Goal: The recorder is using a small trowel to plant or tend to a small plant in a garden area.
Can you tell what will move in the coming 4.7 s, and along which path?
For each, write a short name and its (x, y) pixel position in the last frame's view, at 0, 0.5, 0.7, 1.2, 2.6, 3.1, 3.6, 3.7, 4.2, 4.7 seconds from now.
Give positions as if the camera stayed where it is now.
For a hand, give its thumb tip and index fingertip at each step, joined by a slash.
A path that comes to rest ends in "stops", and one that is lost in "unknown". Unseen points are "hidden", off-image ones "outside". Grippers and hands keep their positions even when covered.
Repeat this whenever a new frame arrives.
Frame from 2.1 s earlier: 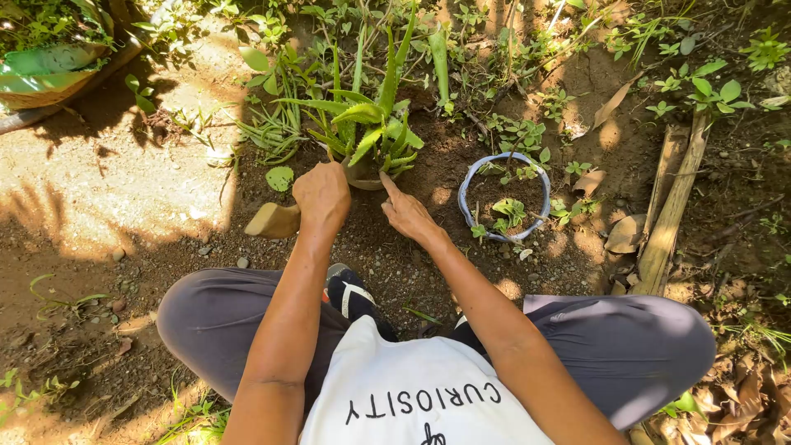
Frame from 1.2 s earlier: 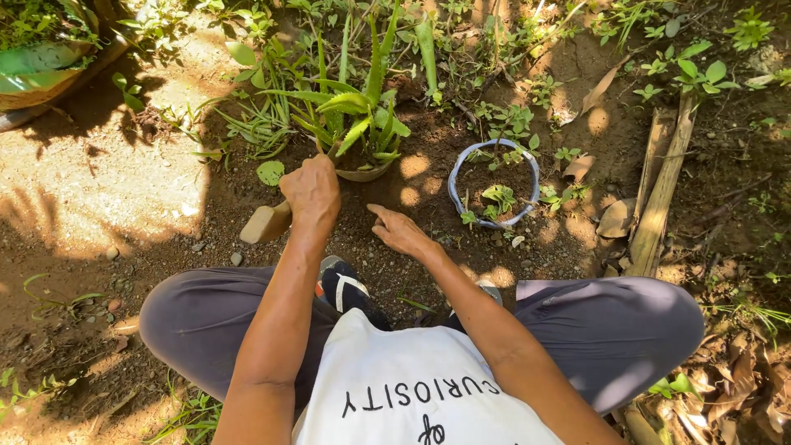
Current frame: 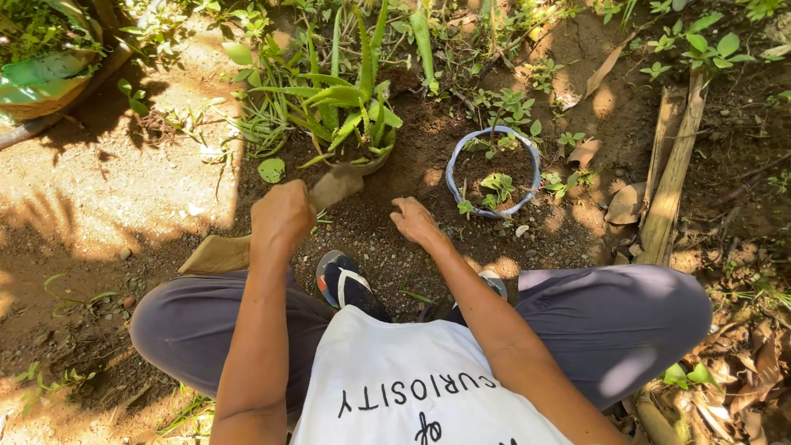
wooden-handled metal digging blade (trowel): (282, 219) (382, 223) (389, 218) (395, 203) (398, 191) (429, 160) (428, 125) (429, 112) (432, 85) (392, 140)
left hand: (306, 203)/(302, 201) (388, 223)/(384, 225) (394, 214)/(389, 215) (399, 192)/(395, 193) (411, 187)/(402, 187) (446, 167)/(437, 152) (450, 132)/(448, 121) (453, 123)/(451, 112) (462, 87)/(466, 93) (412, 137)/(416, 126)
right hand: (392, 215)/(395, 201) (413, 204)/(423, 184) (413, 206)/(423, 186) (415, 206)/(425, 187) (461, 211)/(458, 199) (542, 143)/(540, 134) (554, 113)/(540, 115) (553, 111)/(537, 118) (534, 140)/(530, 132) (518, 164)/(507, 163)

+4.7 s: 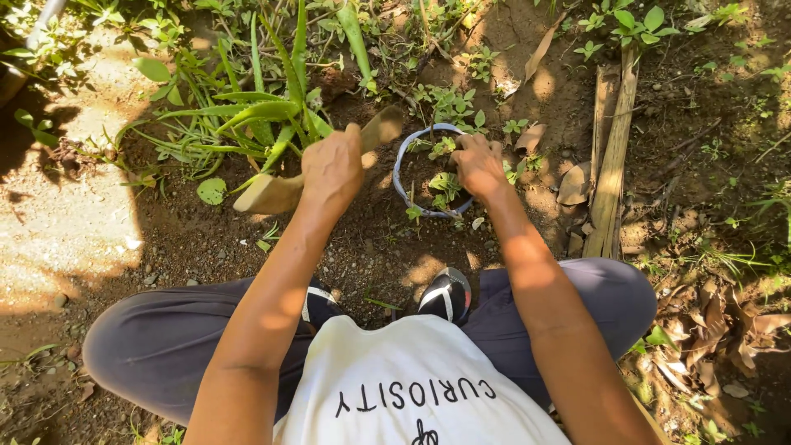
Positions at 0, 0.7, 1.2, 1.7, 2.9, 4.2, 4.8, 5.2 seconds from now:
wooden-handled metal digging blade (trowel): (324, 163) (332, 221) (344, 226) (349, 209) (353, 182) (352, 198) (361, 200) (359, 193)
left hand: (345, 157)/(348, 145) (337, 221)/(329, 213) (346, 217)/(341, 209) (352, 200)/(344, 192) (361, 178)/(358, 168) (365, 198)/(361, 189) (374, 194)/(381, 188) (372, 189)/(378, 185)
right hand: (462, 167)/(452, 167) (473, 168)/(448, 157) (460, 150)/(470, 156) (462, 145)/(462, 136) (467, 144)/(462, 131) (435, 180)/(430, 166) (452, 182)/(450, 178) (431, 198)/(430, 182)

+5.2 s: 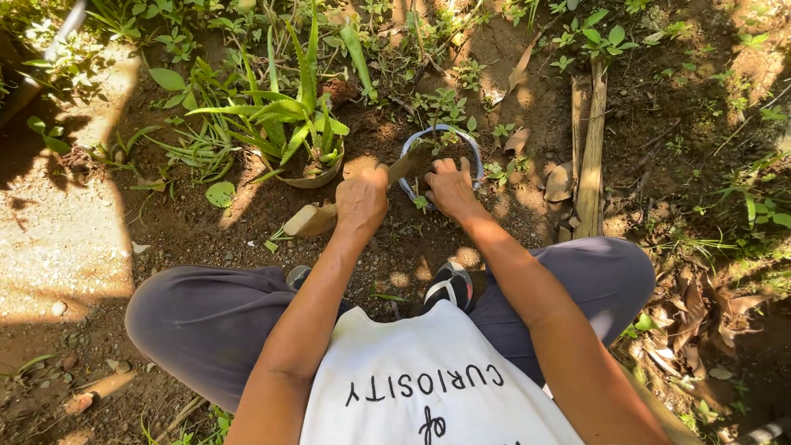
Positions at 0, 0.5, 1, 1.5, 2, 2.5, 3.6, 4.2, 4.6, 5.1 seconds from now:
wooden-handled metal digging blade (trowel): (362, 188) (350, 201) (345, 218) (351, 205) (351, 198) (362, 197) (376, 201) (385, 212) stops
left hand: (375, 184)/(380, 180) (360, 198)/(358, 187) (352, 217)/(350, 211) (355, 203)/(345, 192) (362, 189)/(341, 185) (375, 192)/(362, 189) (396, 206)/(379, 197) (409, 218)/(395, 205) (406, 205)/(404, 199) (406, 208)/(413, 197)
right hand: (429, 195)/(427, 181) (444, 182)/(427, 167) (427, 184)/(424, 175) (423, 188)/(425, 187) (422, 188)/(426, 184) (417, 189)/(411, 169) (478, 165)/(469, 144) (464, 170)/(461, 176) (481, 165)/(478, 169) (479, 160)/(468, 171)

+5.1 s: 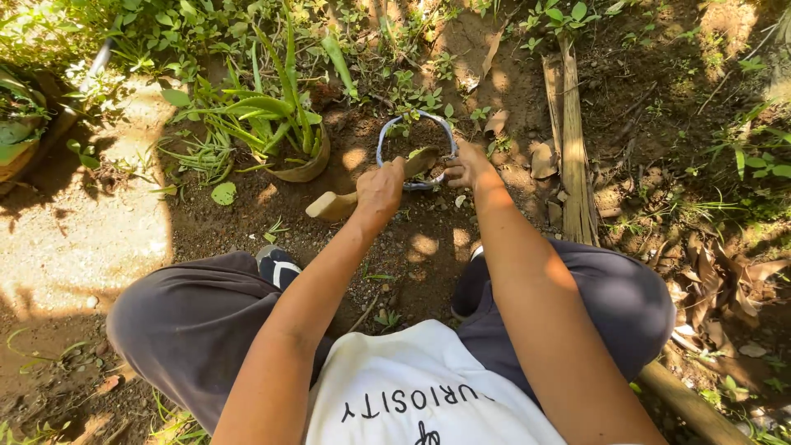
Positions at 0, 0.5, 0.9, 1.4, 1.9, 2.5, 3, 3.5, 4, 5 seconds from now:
wooden-handled metal digging blade (trowel): (373, 185) (377, 197) (371, 201) (315, 205) (327, 221) (342, 196) (345, 191) (343, 198) (329, 212) (388, 200)
left hand: (391, 184)/(396, 172) (395, 196)/(397, 186) (392, 190)/(395, 183) (328, 196)/(319, 198) (338, 213)/(331, 205) (351, 185)/(344, 179) (353, 187)/(347, 182) (348, 192)/(343, 189) (346, 202)/(342, 192) (409, 199)/(401, 191)
right hand: (461, 137)/(454, 151) (459, 151)/(454, 161) (453, 142)/(448, 155) (457, 142)/(458, 152) (425, 138)/(427, 132) (424, 127)/(426, 121) (426, 126)/(428, 121) (430, 137)/(430, 131) (446, 149)/(444, 141) (458, 134)/(450, 143)

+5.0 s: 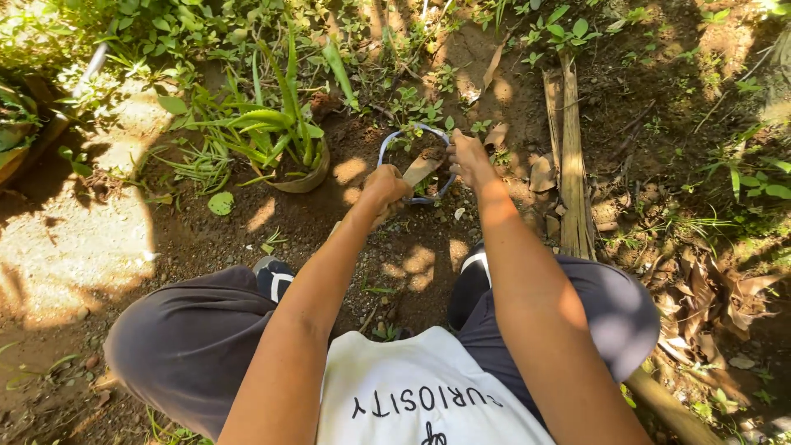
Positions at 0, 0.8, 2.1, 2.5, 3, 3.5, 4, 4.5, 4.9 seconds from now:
wooden-handled metal digging blade (trowel): (388, 193) (375, 188) (328, 160) (333, 156) (339, 160) stops
left hand: (409, 192)/(402, 184) (401, 183)/(397, 182) (346, 155)/(339, 149) (351, 148)/(341, 142) (356, 154)/(349, 149) stops
right hand: (457, 130)/(449, 140) (457, 155)/(448, 143) (456, 165)/(432, 140) (461, 152)/(443, 138) (461, 164)/(438, 152) (460, 160)/(442, 158) (446, 187)/(438, 162) (432, 169)/(427, 162) (434, 166)/(429, 158)

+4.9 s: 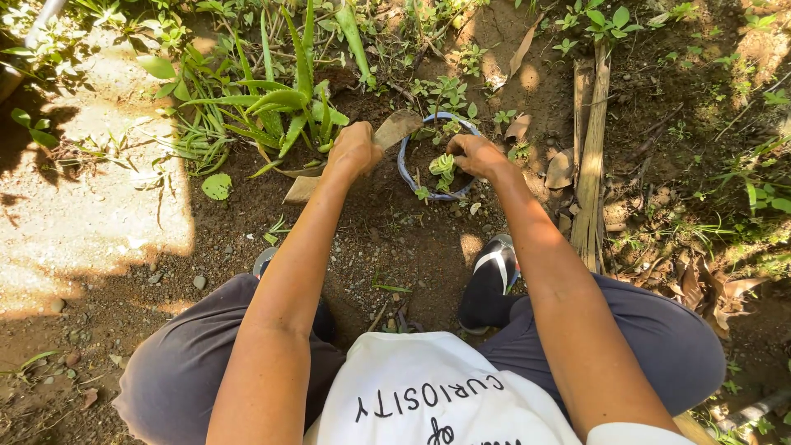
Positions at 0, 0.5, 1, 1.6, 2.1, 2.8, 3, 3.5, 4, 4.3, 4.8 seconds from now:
right hand: (455, 163)/(449, 153) (465, 156)/(455, 144) (476, 156)/(459, 153) (461, 171)/(447, 153) (463, 148)/(460, 139) (457, 141)/(461, 134) (456, 140)/(458, 132) (463, 161)/(465, 153) (468, 154)/(448, 145) (471, 156)/(442, 151) (474, 153)/(451, 139)

